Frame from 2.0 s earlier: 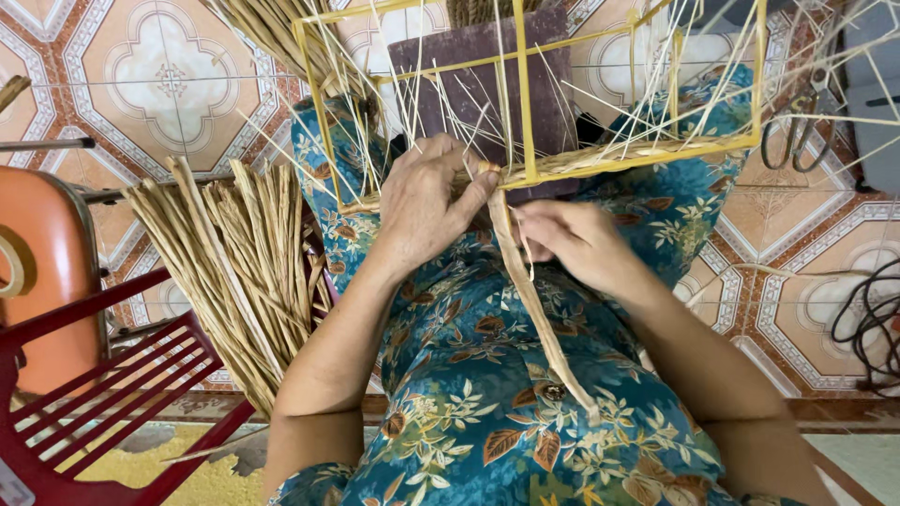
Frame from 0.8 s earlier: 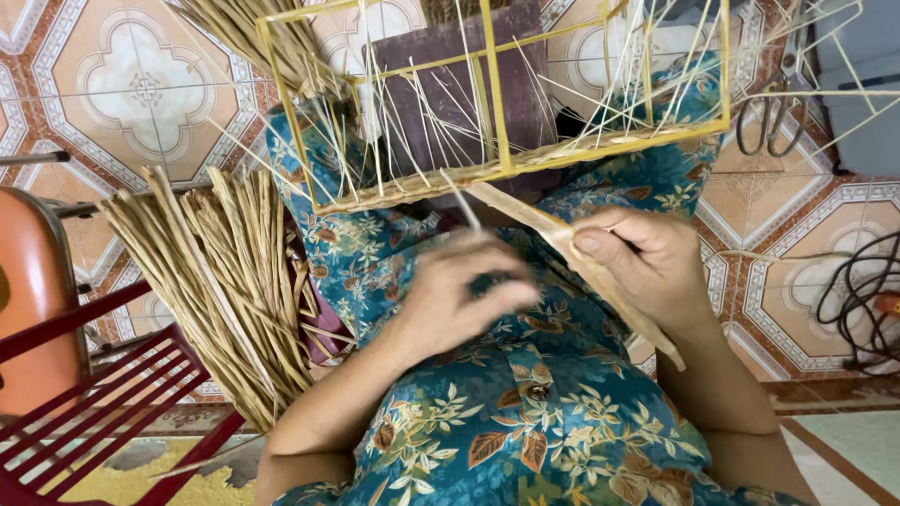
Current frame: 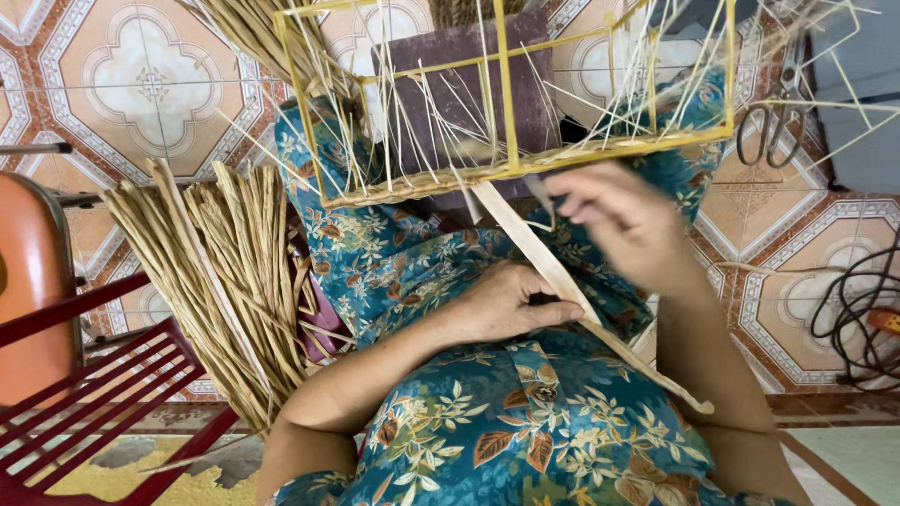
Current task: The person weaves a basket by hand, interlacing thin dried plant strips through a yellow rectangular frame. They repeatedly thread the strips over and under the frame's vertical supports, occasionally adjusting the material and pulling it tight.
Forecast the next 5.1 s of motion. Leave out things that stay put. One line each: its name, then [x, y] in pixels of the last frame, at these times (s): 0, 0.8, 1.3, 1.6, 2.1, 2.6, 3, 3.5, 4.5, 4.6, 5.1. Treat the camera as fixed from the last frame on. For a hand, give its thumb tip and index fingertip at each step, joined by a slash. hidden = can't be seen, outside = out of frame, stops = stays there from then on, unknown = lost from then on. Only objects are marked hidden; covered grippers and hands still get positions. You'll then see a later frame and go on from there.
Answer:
wide flat dried plant strip: [577, 301] [567, 302] [544, 270] [550, 271] [552, 268] [574, 233] [546, 263] [509, 42] [515, 41] [521, 42] [506, 82]
left hand: [573, 316]/[579, 306] [564, 316]/[568, 308] [486, 192]/[490, 161] [485, 189]/[495, 171] [459, 206]/[482, 183] [465, 207]/[490, 171] [480, 190]/[485, 177] [493, 151]/[485, 165] [496, 184]/[495, 168] [499, 187]/[496, 169] [500, 190]/[494, 159]
right hand: [579, 206]/[559, 180] [515, 172]/[503, 173] [533, 136]/[515, 139] [555, 157]/[548, 163] [636, 239]/[631, 208] [553, 223]/[546, 252] [537, 170]/[514, 159] [516, 110]/[484, 108] unknown

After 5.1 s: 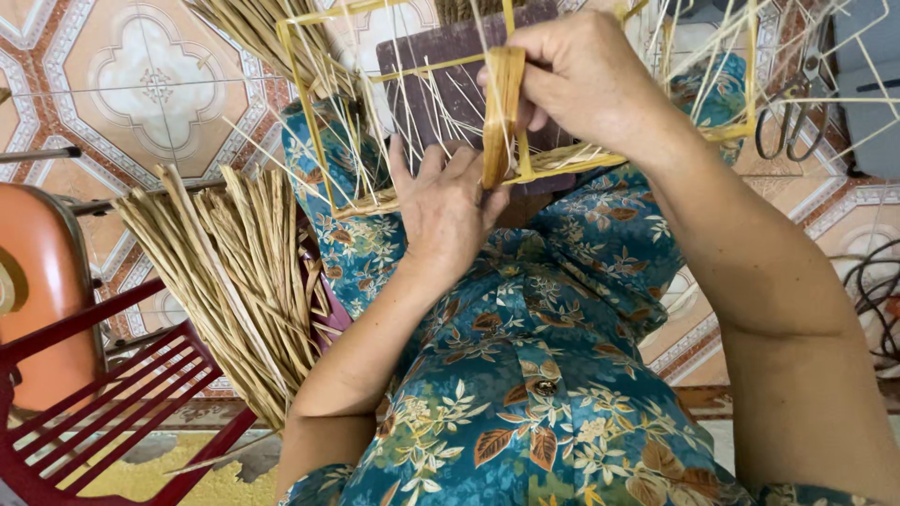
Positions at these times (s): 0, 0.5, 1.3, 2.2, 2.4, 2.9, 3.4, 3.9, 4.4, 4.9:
wide flat dried plant strip: [502, 84] [485, 108] [482, 95] [495, 105] [540, 266] [543, 275] [566, 287] [513, 54] [512, 75] [510, 93]
left hand: [501, 193]/[493, 162] [496, 199]/[483, 157] [490, 172]/[482, 171] [487, 167]/[471, 125] [488, 165]/[467, 122] [490, 166]/[470, 122] [491, 163]/[494, 168] [509, 166]/[497, 168] [510, 192]/[501, 169] [502, 193]/[489, 169]
right hand: [502, 62]/[495, 87] [501, 91]/[488, 107] [541, 129]/[546, 79] [511, 222]/[514, 218] [595, 329]/[599, 331] [520, 226]/[510, 239] [570, 280]/[564, 296] [545, 68]/[507, 68] [514, 43]/[505, 41] [500, 66]/[491, 73]

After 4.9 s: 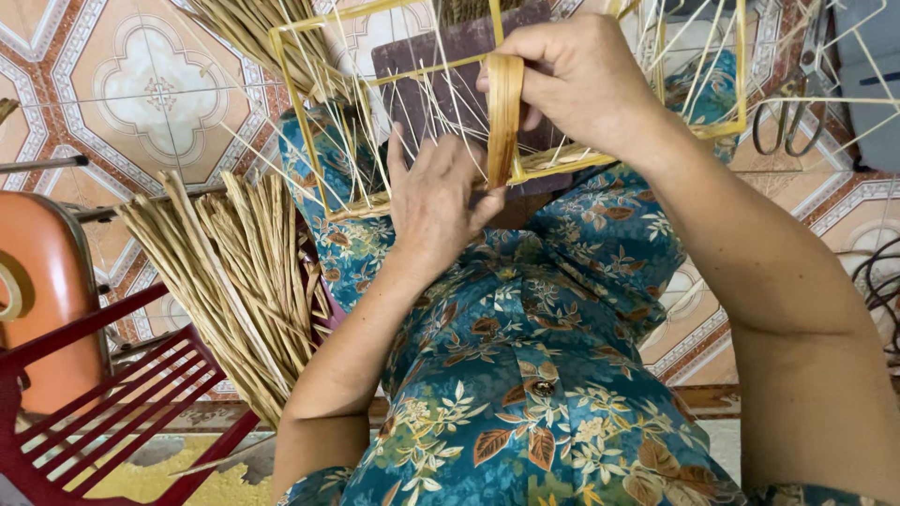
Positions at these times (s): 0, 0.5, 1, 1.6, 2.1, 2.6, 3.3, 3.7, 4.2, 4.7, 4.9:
yellow rectangular basket frame with thin white stakes: [506, 86] [510, 86] [502, 86] [498, 88] [501, 89] [493, 84] [487, 82] [491, 81] stops
wide flat dried plant strip: [503, 93] [492, 107] [509, 125] [526, 227] [598, 218] [587, 168] [521, 37] [515, 91] [537, 87] [533, 92] [522, 112]
left hand: [498, 193]/[485, 169] [496, 191]/[478, 172] [506, 183]/[495, 179] [502, 180]/[480, 180] [507, 191]/[496, 178] [479, 181]/[463, 158] [519, 142]/[506, 129] [521, 190]/[514, 153] [521, 182]/[512, 155] [521, 187]/[510, 152] [511, 191]/[503, 164]
right hand: [492, 66]/[483, 73] [485, 88]/[475, 94] [535, 192]/[546, 188] [571, 236]/[564, 232] [611, 209]/[618, 248] [604, 104]/[553, 122] [558, 77]/[542, 37] [527, 52]/[510, 35] [539, 65]/[529, 71] [538, 70]/[524, 85] [533, 91]/[521, 102]

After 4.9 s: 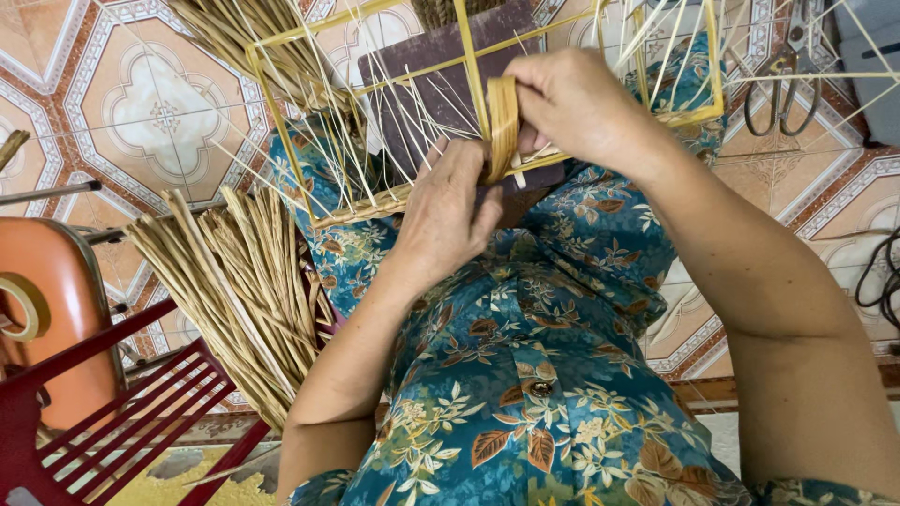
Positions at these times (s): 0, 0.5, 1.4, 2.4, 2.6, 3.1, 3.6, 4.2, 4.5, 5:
yellow rectangular basket frame with thin white stakes: [475, 84] [467, 85] [468, 86] [465, 73] [462, 84] [479, 96] [474, 94] [469, 91] [465, 95] [456, 91]
wide flat dried plant strip: [502, 112] [512, 129] [546, 241] [560, 163] [539, 169] [513, 48] [521, 41] [500, 37] [498, 41] [492, 37]
left hand: [497, 191]/[486, 166] [499, 171]/[488, 165] [501, 170]/[490, 156] [510, 179]/[515, 160] [507, 179]/[511, 165] [508, 169]/[492, 172] [499, 163]/[487, 168] [495, 161]/[483, 164] [493, 161]/[481, 164] [488, 150]/[476, 165]
right hand: [512, 91]/[501, 102] [527, 188]/[541, 176] [550, 208]/[540, 199] [539, 178]/[537, 148] [514, 176]/[518, 165] [535, 169]/[535, 165] [519, 177]/[516, 169] [522, 171]/[520, 164] [520, 173]/[516, 165] [585, 143]/[573, 131]

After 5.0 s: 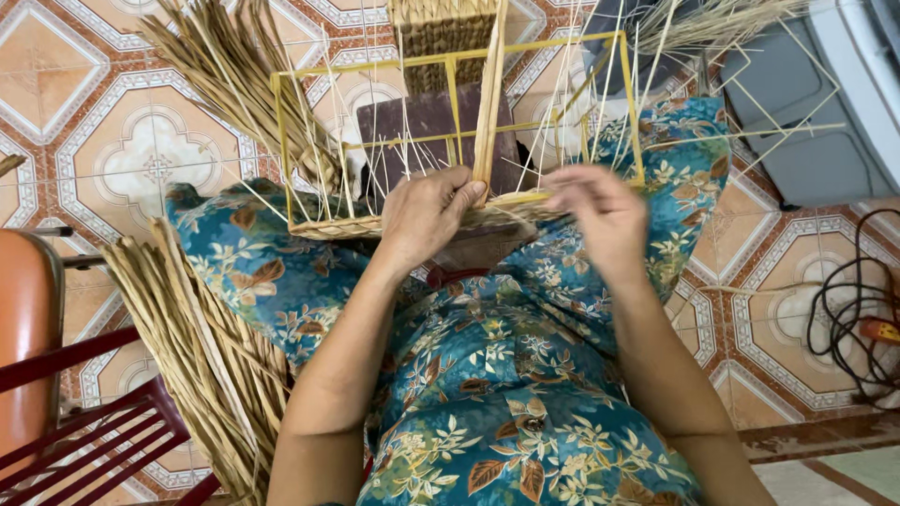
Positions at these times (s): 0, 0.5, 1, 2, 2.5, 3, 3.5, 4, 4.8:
wide flat dried plant strip: [489, 96] [480, 99] [479, 118] [500, 155] [500, 155] [492, 161] [488, 172] [485, 175] [506, 227]
left hand: [482, 184]/[469, 198] [474, 193]/[461, 184] [479, 215]/[473, 184] [485, 219]/[478, 191] [484, 219]/[476, 189] [485, 217]/[478, 188] [485, 223]/[481, 177] [476, 218]/[479, 203] [480, 205]/[463, 180]
right hand: [562, 185]/[552, 174] [558, 201]/[540, 192] [469, 109]/[453, 93] [501, 146]/[490, 143] [500, 147]/[489, 144] [498, 150]/[489, 147] [500, 197]/[498, 172] [502, 191]/[512, 176] [537, 281]/[540, 299]

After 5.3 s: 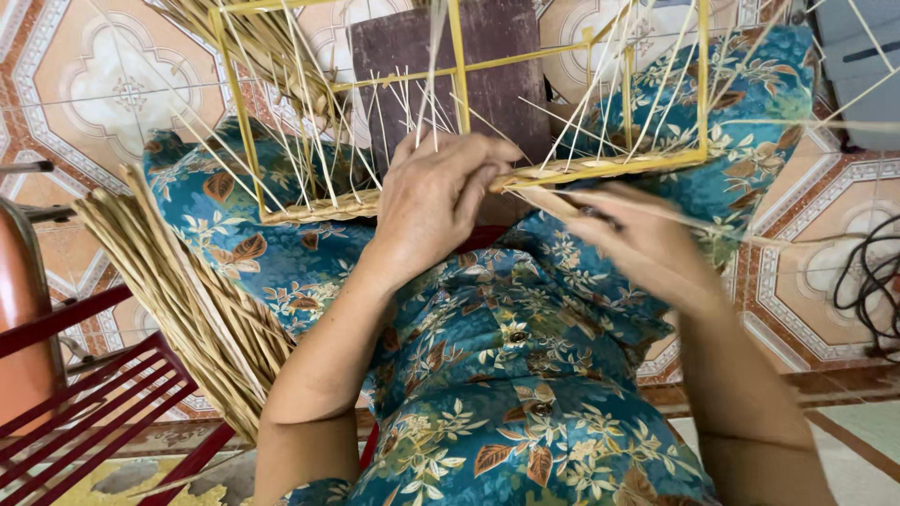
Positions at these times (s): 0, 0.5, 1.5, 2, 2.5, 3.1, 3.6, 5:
wide flat dried plant strip: [562, 208] [530, 277] [512, 65] [520, 128] [538, 140] [531, 150] [530, 159] [533, 260]
left hand: [495, 176]/[508, 151] [501, 174]/[506, 174] [500, 157]/[487, 183] [518, 206]/[501, 172] [515, 198]/[503, 166] [516, 192]/[509, 168] [523, 182]/[511, 178] [516, 204]/[523, 188]
right hand: [580, 222]/[575, 200] [520, 265]/[517, 300] [570, 175]/[534, 203] [521, 112]/[517, 92] [539, 123]/[525, 115] [522, 148]/[520, 143] [534, 208]/[517, 216] [534, 238]/[517, 271]

